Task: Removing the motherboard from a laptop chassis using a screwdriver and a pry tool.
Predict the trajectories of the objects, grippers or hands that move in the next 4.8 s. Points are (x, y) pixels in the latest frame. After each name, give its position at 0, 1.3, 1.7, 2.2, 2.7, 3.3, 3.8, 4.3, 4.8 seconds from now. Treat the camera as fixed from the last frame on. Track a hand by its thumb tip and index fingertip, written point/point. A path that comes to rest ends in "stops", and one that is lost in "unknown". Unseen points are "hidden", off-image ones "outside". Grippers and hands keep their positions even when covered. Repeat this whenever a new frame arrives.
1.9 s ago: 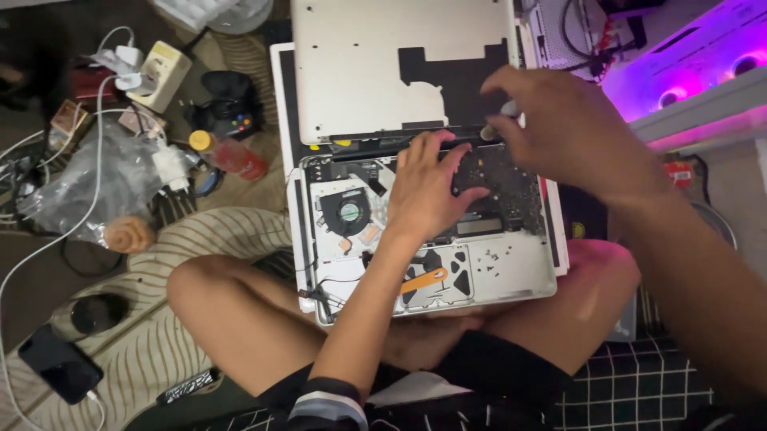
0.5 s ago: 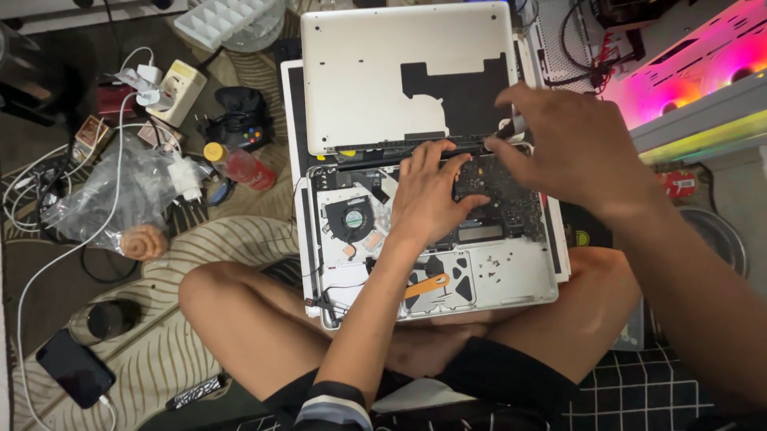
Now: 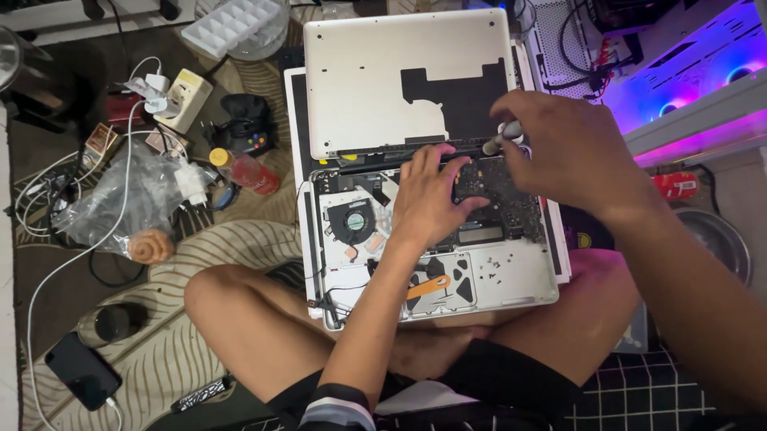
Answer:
right hand: (512, 145)/(504, 114) (510, 143)/(513, 115) (516, 146)/(512, 112) (513, 142)/(513, 118) (511, 135)/(514, 114) (499, 146)/(513, 115) (519, 151)/(510, 119) (520, 148)/(516, 117) (524, 146)/(520, 116)

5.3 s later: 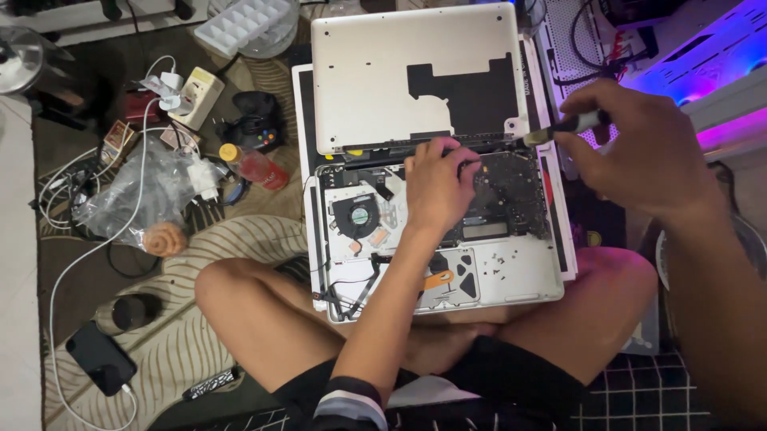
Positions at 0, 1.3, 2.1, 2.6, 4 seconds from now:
black and silver screwdriver with taped shaft: (561, 128) (625, 270) (524, 319) (503, 334) (479, 303)
small orange-handled brush: (435, 280) (435, 280) (426, 284) (421, 294) (397, 302)
left hand: (472, 167)/(473, 163) (507, 231)/(504, 227) (419, 318)/(415, 296) (427, 334)/(431, 327) (367, 319)/(365, 302)
right hand: (571, 145)/(572, 111) (631, 290)/(649, 268) (533, 338)/(546, 323) (520, 350)/(532, 334) (496, 315)/(509, 313)

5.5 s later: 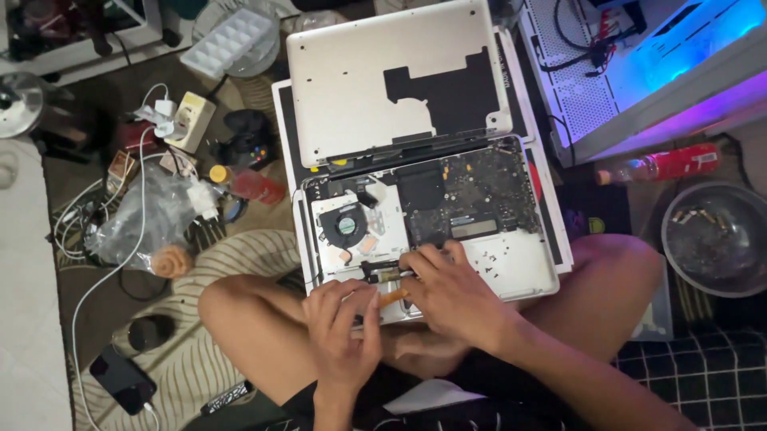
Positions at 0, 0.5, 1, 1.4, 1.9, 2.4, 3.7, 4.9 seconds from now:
small orange-handled brush: (391, 298) (471, 259) (548, 221) (542, 218) (542, 208) (559, 204) (537, 235) (542, 231)
black laptop motherboard: (475, 195) (475, 195) (475, 195) (483, 193) (484, 201) (488, 198) (480, 195) (491, 188)
left hand: (376, 302)/(375, 293) (398, 270)/(391, 249) (464, 229)/(448, 190) (466, 234)/(452, 193) (466, 245)/(457, 200) (470, 219)/(448, 194) (453, 212)/(449, 193) (481, 222)/(468, 170)
right hand: (399, 343)/(407, 287) (522, 261)/(521, 249) (559, 241)/(564, 240) (543, 235)/(552, 237) (548, 233)/(557, 235) (561, 223)/(562, 228) (520, 245)/(534, 234) (527, 243)/(542, 236)

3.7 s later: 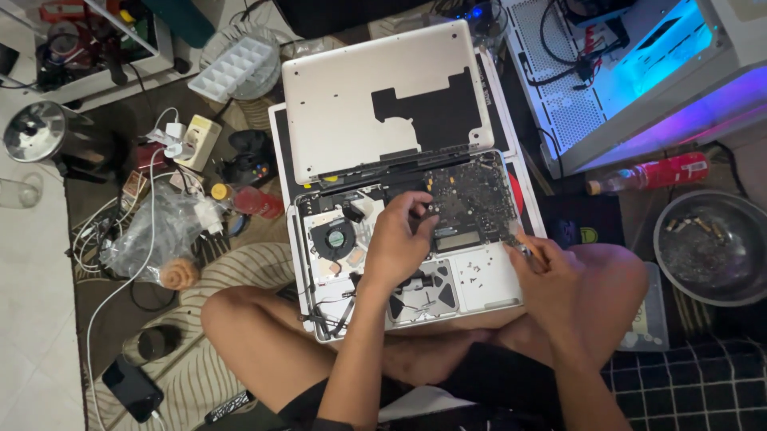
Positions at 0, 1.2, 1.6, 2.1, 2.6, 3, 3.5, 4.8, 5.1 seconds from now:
small orange-handled brush: (524, 244) (527, 240) (525, 239) (536, 199) (587, 169) (600, 168) (600, 161) (573, 132) (578, 137)
black laptop motherboard: (463, 205) (472, 197) (473, 193) (472, 174) (526, 127) (537, 126) (536, 128) (516, 110) (521, 115)
left hand: (435, 221)/(431, 203) (460, 230)/(447, 180) (455, 230)/(448, 186) (488, 190)/(452, 156) (464, 190)/(462, 200) (481, 172)/(483, 165) (480, 180)/(488, 171) (480, 190)/(486, 165) (477, 182)/(485, 166)
right hand: (508, 254)/(521, 244) (512, 252)/(528, 245) (504, 253)/(526, 241) (522, 205)/(533, 204) (553, 181)/(559, 177) (560, 179)/(566, 184) (566, 172)/(567, 181) (527, 170)/(534, 160) (532, 170)/(540, 160)

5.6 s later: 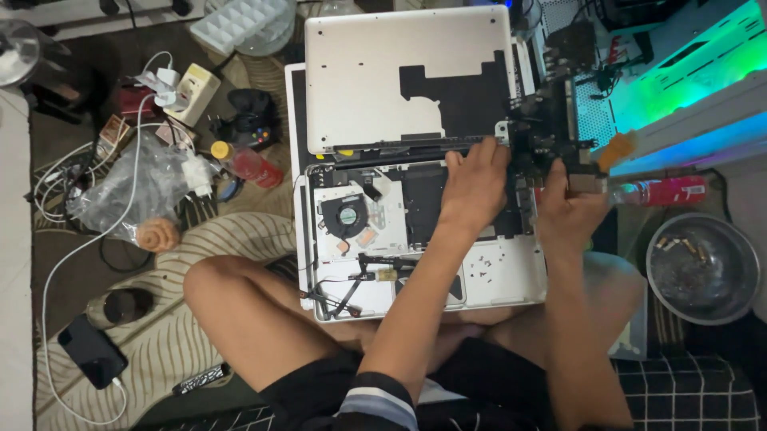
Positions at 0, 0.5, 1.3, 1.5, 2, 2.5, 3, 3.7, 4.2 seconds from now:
small orange-handled brush: (612, 154) (628, 151) (661, 140) (669, 146) (674, 168) (563, 314) (527, 379) (547, 328) (518, 267)
black laptop motherboard: (556, 117) (571, 110) (599, 98) (604, 102) (605, 116) (474, 263) (444, 297) (438, 307) (437, 293)
left hand: (492, 178)/(503, 160) (504, 167)/(502, 159) (510, 171)/(505, 155) (508, 172)/(506, 146) (510, 175)/(505, 157) (392, 222)/(452, 231) (351, 266)/(451, 243) (336, 274)/(450, 245) (370, 253)/(436, 257)
right hand: (563, 167)/(556, 175) (571, 156)/(556, 178) (596, 148)/(596, 141) (600, 151)/(593, 151) (599, 173)/(601, 180) (528, 292)/(532, 269) (491, 326)/(511, 299) (558, 359)/(561, 345) (494, 293)/(493, 257)

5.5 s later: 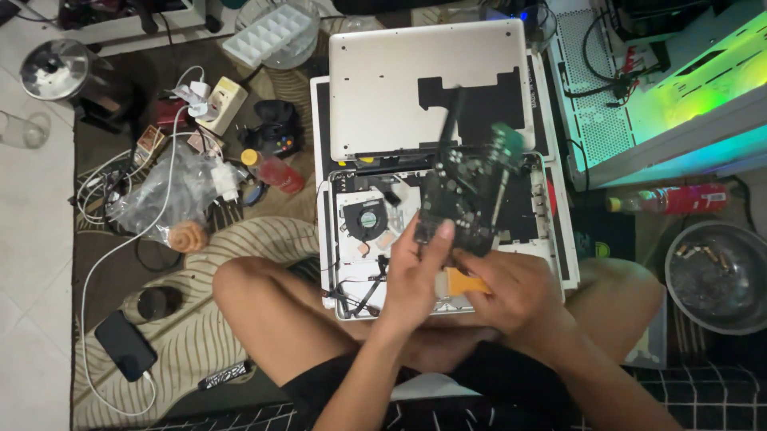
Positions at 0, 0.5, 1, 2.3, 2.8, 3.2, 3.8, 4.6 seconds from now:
small orange-handled brush: (467, 283) (556, 185) (568, 185) (640, 197) (646, 199) (657, 163) (674, 189) (582, 168)
black laptop motherboard: (470, 192) (474, 199) (484, 194) (502, 198) (504, 196) (499, 182) (479, 152) (482, 167)
left hand: (445, 224)/(458, 217) (434, 172)/(436, 179) (451, 163)/(443, 148) (449, 200)/(444, 164) (447, 198)/(440, 161) (453, 204)/(402, 134) (441, 200)/(401, 145) (450, 171)/(433, 119)
right hand: (466, 274)/(463, 257) (536, 186)/(539, 181) (547, 196)/(553, 190) (609, 211)/(610, 196) (615, 212)/(616, 198) (634, 183)/(621, 174) (653, 197)/(637, 193) (571, 178)/(561, 168)

